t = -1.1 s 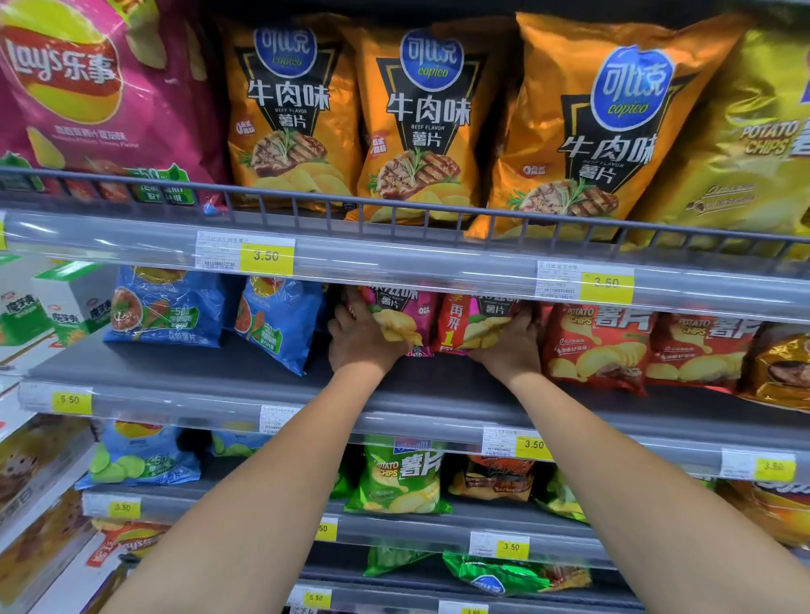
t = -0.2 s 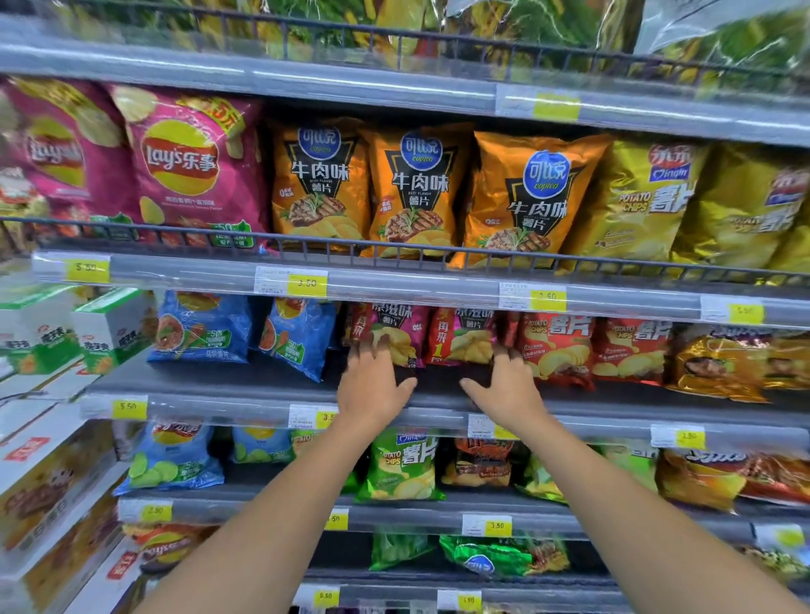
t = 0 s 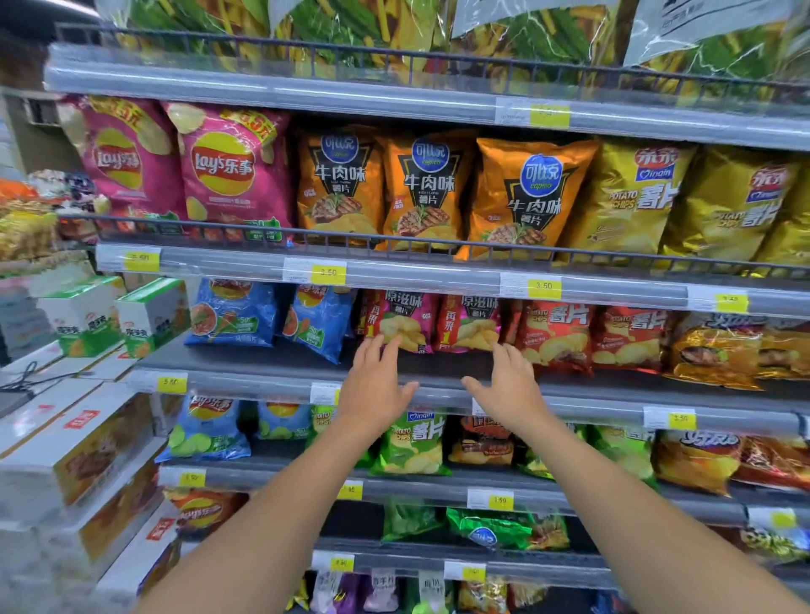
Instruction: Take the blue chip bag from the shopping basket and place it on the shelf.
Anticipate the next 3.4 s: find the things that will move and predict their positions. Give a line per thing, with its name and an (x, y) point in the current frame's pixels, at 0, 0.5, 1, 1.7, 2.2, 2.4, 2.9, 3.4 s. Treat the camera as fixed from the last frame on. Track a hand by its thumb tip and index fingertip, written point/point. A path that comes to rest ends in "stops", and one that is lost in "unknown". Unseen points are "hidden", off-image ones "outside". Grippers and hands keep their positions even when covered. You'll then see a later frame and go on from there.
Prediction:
left hand: (415, 379)/(394, 337) (345, 414)/(323, 365) (255, 363)/(242, 327) (223, 332)/(186, 298) (229, 340)/(194, 309) (233, 339)/(197, 311) (241, 331)/(203, 306) (242, 331)/(198, 307)
right hand: (465, 375)/(495, 342) (418, 398)/(450, 358) (325, 354)/(357, 342) (313, 333)/(332, 320) (301, 329)/(345, 321) (304, 331)/(351, 316) (302, 327)/(341, 317) (299, 327)/(346, 312)

